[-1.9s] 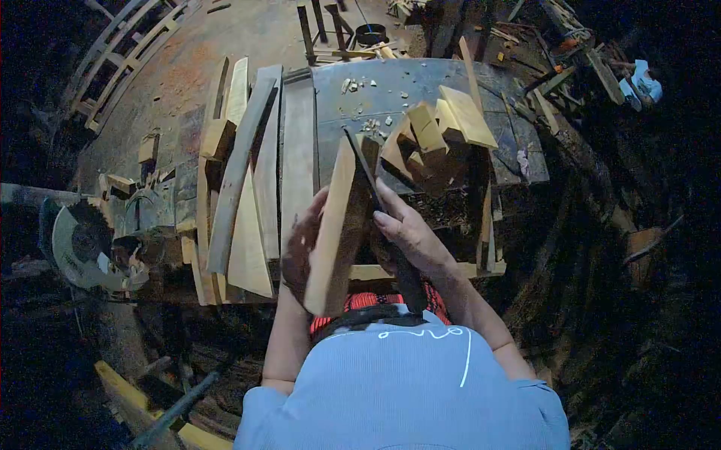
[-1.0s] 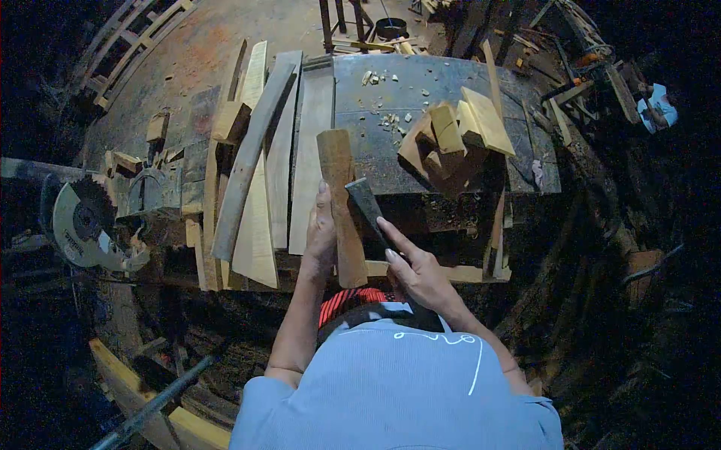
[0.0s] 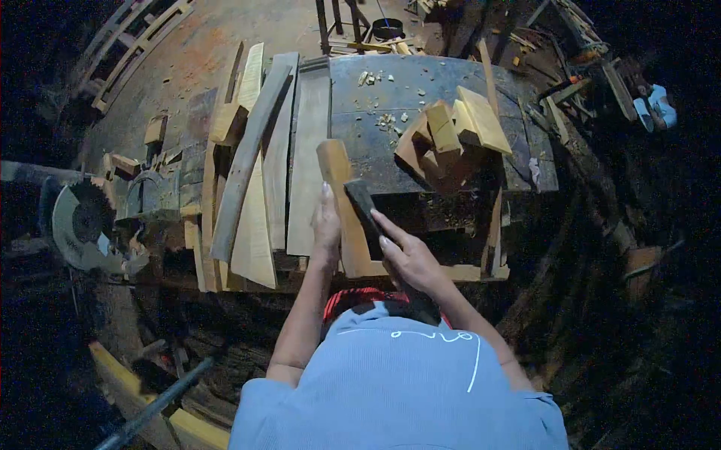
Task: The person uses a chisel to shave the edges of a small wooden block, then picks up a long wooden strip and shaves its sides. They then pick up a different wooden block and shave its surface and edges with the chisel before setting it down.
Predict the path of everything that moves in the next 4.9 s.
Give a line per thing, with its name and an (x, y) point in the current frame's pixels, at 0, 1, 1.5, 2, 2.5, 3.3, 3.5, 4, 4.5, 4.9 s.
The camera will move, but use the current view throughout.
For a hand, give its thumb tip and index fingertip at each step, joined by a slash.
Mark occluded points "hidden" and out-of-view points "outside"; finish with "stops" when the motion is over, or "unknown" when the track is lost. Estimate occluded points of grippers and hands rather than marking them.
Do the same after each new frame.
brown wooden block: (344, 207) (319, 187) (332, 190) (335, 191) (348, 198) (322, 180) (331, 190) (345, 214) (342, 200) (341, 195)
wide dark metal chisel: (385, 244) (382, 261) (388, 251) (388, 253) (392, 243) (412, 238) (418, 226) (408, 204) (388, 240) (388, 249)
left hand: (326, 186)/(348, 188) (296, 172)/(322, 171) (305, 169)/(335, 170) (309, 169)/(338, 171) (327, 176)/(359, 182) (296, 183)/(314, 171) (298, 195)/(326, 176) (331, 202)/(361, 216) (322, 179)/(348, 184) (323, 182)/(346, 186)
right hand: (385, 239)/(378, 209) (377, 269)/(366, 238) (386, 252)/(376, 222) (388, 255)/(378, 224) (391, 242)/(383, 211) (401, 224)/(399, 206) (407, 200)/(395, 194) (396, 192)/(397, 165) (383, 242)/(376, 207) (384, 250)/(377, 216)

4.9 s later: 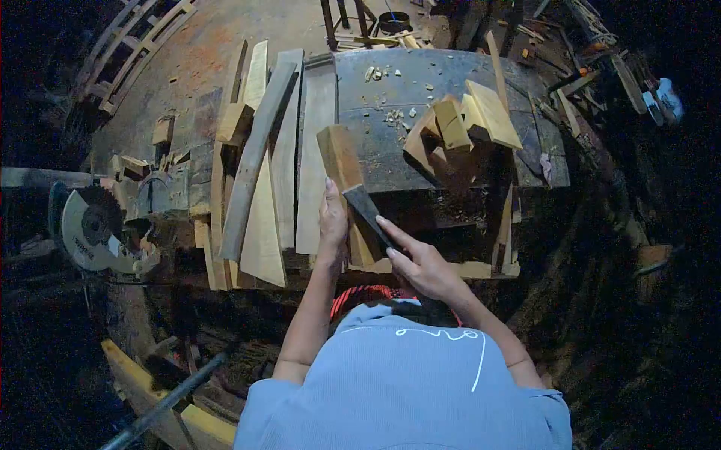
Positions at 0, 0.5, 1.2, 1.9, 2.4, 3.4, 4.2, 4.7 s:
brown wooden block: (348, 195) (348, 204) (322, 185) (325, 189) (324, 179) (376, 204) (319, 172) (325, 164)
wide dark metal chisel: (395, 250) (425, 238) (388, 252) (402, 282) (408, 285) (445, 210) (398, 278) (395, 272)
left hand: (329, 182)/(353, 185) (326, 189)/(355, 198) (293, 177)/(324, 178) (301, 181)/(334, 182) (298, 171)/(319, 163) (365, 186)/(386, 197) (287, 162)/(324, 162) (291, 154)/(339, 161)
right hand: (391, 251)/(384, 216) (410, 233)/(402, 202) (381, 257)/(370, 223) (399, 283)/(387, 253) (406, 288)/(393, 257) (436, 196)/(435, 170) (397, 289)/(393, 248) (392, 277)/(388, 241)

